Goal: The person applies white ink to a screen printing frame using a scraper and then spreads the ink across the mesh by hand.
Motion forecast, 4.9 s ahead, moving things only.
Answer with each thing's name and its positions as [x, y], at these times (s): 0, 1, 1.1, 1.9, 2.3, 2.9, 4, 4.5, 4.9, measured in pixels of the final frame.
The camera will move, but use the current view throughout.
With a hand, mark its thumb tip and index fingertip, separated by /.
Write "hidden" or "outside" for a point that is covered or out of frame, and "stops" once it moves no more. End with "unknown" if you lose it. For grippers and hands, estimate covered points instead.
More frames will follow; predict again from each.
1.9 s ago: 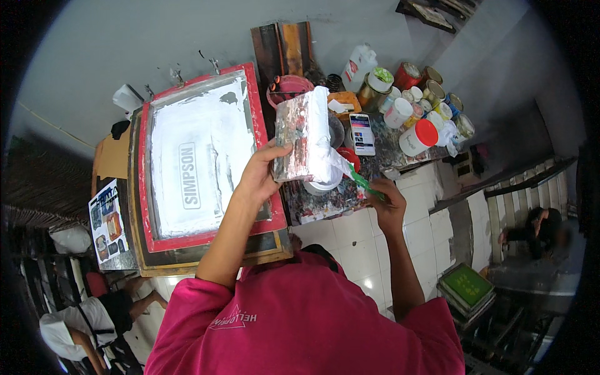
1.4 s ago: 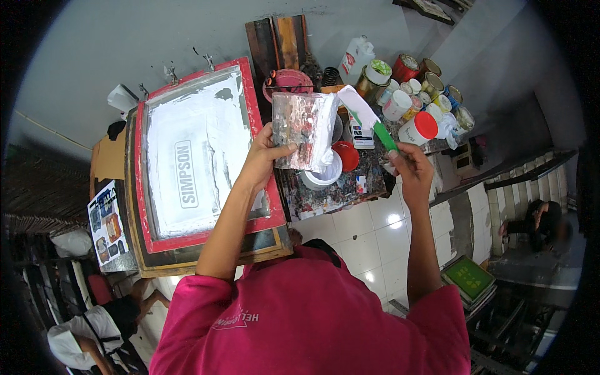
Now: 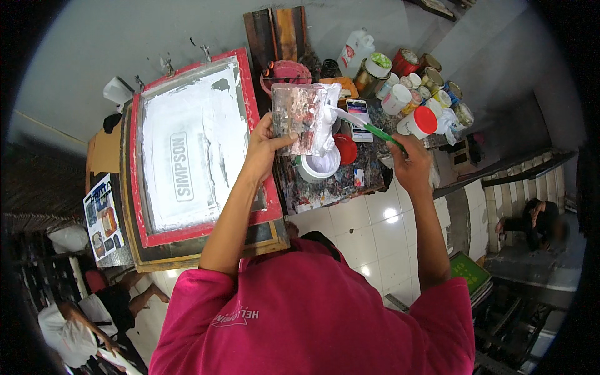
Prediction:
paint-stained squeegee: [303, 119] [301, 122] [301, 120] [284, 150] [238, 171] [151, 189] [132, 159] [111, 149] [106, 150]
green-handled spatula: [367, 127] [354, 153] [351, 159] [369, 160] [332, 126] [203, 124] [182, 156] [165, 113] [156, 131]
left hand: [297, 136]/[291, 113] [296, 138]/[291, 114] [296, 137]/[290, 112] [283, 151]/[274, 138] [238, 170]/[224, 160] [150, 188]/[138, 185] [128, 161]/[121, 155] [109, 168]/[107, 145] [97, 165]/[109, 140]
right hand: [392, 144]/[395, 138] [379, 166]/[379, 159] [379, 171]/[377, 164] [386, 181]/[385, 180] [362, 140]/[364, 144] [226, 118]/[241, 120] [199, 154]/[207, 160] [178, 139]/[176, 126] [170, 150]/[165, 141]

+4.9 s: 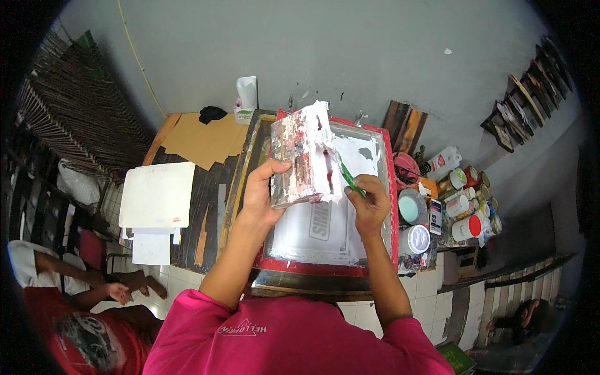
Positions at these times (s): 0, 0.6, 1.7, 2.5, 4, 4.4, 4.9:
paint-stained squeegee: [303, 157] [301, 160] [288, 179] [245, 184] [227, 191] [237, 203] [238, 201]
green-handled spatula: [344, 170] [369, 190] [361, 184] [368, 178] [302, 217] [307, 253] [318, 231]
left hand: [286, 164]/[303, 147] [281, 168]/[301, 156] [272, 183]/[292, 175] [222, 194]/[241, 176] [202, 209]/[222, 184] [212, 217]/[230, 192] [220, 212]/[230, 193]
right hand: [348, 192]/[356, 184] [373, 206]/[380, 200] [371, 206]/[368, 204] [373, 199]/[378, 198] [330, 227]/[332, 222] [340, 260]/[337, 252] [344, 242]/[339, 243]

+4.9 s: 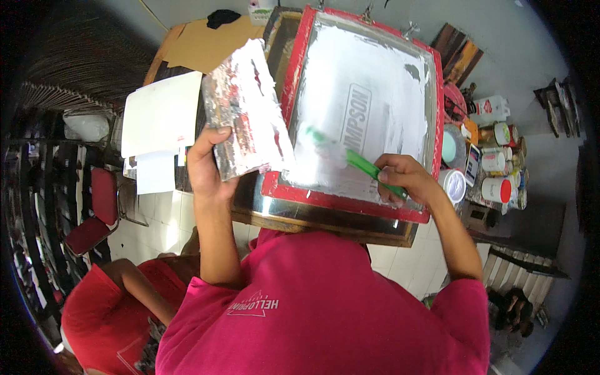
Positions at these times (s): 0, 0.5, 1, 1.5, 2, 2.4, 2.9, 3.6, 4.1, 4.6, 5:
paint-stained squeegee: [247, 114] [302, 97] [291, 97] [285, 99] [297, 97] [296, 102] [288, 110] [331, 111] [297, 100] [289, 105] [286, 102]
green-handled spatula: [349, 157] [361, 145] [414, 130] [413, 98] [400, 166] [396, 200] [384, 195] [381, 162] [403, 185] [410, 198] [375, 190]
left hand: [221, 130]/[237, 104] [278, 106]/[298, 85] [263, 112]/[285, 86] [257, 118]/[279, 92] [268, 106]/[290, 85] [265, 111]/[285, 88] [262, 124]/[277, 100] [310, 117]/[331, 98] [268, 113]/[288, 90] [259, 116]/[275, 90] [258, 110]/[275, 87]
right hand: [380, 177]/[373, 176] [361, 170]/[367, 152] [431, 163]/[433, 152] [436, 112]/[436, 109] [424, 183]/[429, 180] [425, 212]/[427, 208] [414, 203]/[417, 209] [378, 181]/[384, 163] [429, 205]/[428, 195] [438, 205]/[440, 203] [407, 197]/[412, 202]

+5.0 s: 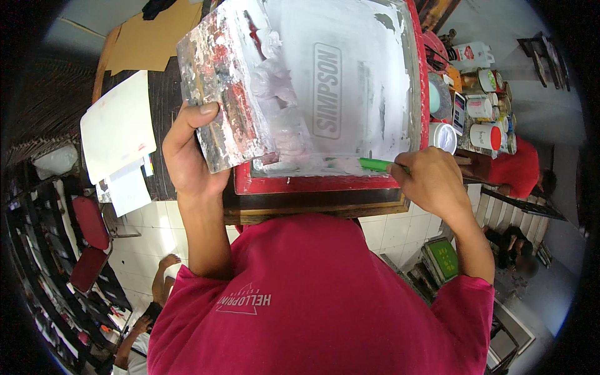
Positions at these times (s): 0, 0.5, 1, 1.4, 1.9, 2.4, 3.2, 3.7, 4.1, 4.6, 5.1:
paint-stained squeegee: [236, 89] [217, 92] [230, 93] [270, 88] [259, 89] [224, 96] [210, 100] [216, 94] [209, 98] [190, 114] [198, 120]
green-handled spatula: [362, 163] [322, 163] [366, 99] [341, 120] [368, 124] [404, 76] [351, 44] [323, 27] [371, 24] [318, 46] [297, 138]
left hand: [201, 110]/[219, 73] [191, 119]/[202, 78] [205, 119]/[225, 82] [239, 111]/[269, 77] [229, 111]/[254, 81] [195, 123]/[221, 82] [181, 129]/[204, 85] [186, 126]/[212, 79] [179, 134]/[204, 82] [165, 147]/[184, 101] [170, 159]/[183, 108]
right hand: [399, 168]/[405, 171] [360, 164]/[369, 168] [374, 143]/[368, 125] [350, 144]/[355, 126] [397, 150]/[401, 137] [421, 110]/[421, 109] [363, 72]/[364, 77] [335, 55]/[337, 57] [375, 47]/[375, 53] [353, 70]/[356, 68] [344, 141]/[339, 132]

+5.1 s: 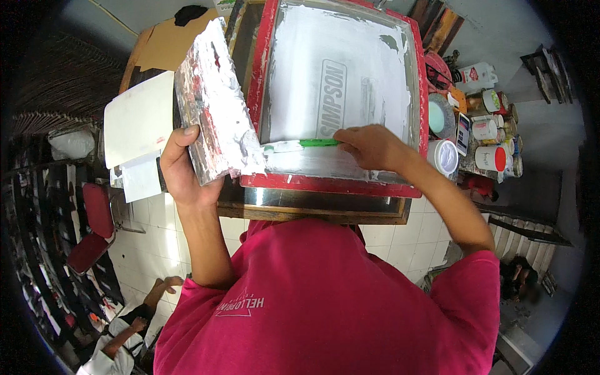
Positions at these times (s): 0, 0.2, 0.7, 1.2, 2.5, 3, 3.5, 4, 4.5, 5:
paint-stained squeegee: [216, 108] [224, 111] [260, 104] [265, 94] [246, 97] [228, 102] [233, 101] [318, 71] [450, 111] [455, 126]
green-handled spatula: [302, 143] [310, 147] [376, 158] [417, 158] [356, 171] [346, 166] [400, 95] [442, 136] [503, 171] [495, 142]
left hand: [187, 135]/[204, 97] [194, 136]/[211, 101] [233, 122]/[245, 97] [237, 111]/[252, 85] [215, 112]/[236, 84] [199, 124]/[216, 95] [207, 125]/[229, 90] [313, 95]/[305, 64] [443, 125]/[443, 102] [448, 138]/[451, 114]
right hand: [345, 149]/[342, 141] [356, 144]/[350, 141] [416, 150]/[412, 147] [455, 163]/[454, 163] [398, 176]/[404, 178] [387, 169]/[394, 171] [420, 122]/[421, 124] [439, 174]/[432, 169] [497, 200]/[494, 198] [500, 168]/[496, 171]

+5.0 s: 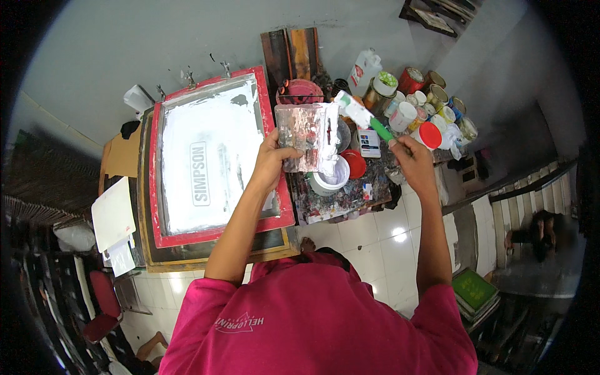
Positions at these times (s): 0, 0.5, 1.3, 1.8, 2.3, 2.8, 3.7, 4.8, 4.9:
paint-stained squeegee: [306, 138] [310, 138] [307, 137] [307, 140] [306, 138] [302, 133] [305, 146] [309, 180] [308, 179]
green-handled spatula: [372, 122] [377, 122] [367, 129] [361, 158] [360, 170] [361, 173] [357, 153] stops
left hand: [300, 154]/[298, 130] [304, 155]/[301, 131] [303, 155]/[299, 131] [303, 156]/[300, 135] [304, 154]/[298, 131] [298, 151]/[293, 128] [302, 164]/[297, 143] [309, 179]/[302, 169] [309, 179]/[302, 168]
right hand: [394, 144]/[397, 150] [396, 146]/[395, 153] [393, 145]/[397, 143] [385, 167]/[388, 162] [381, 178]/[384, 171] [382, 182]/[386, 176] [375, 175]/[371, 186] [381, 161]/[386, 172] [381, 161]/[385, 174]

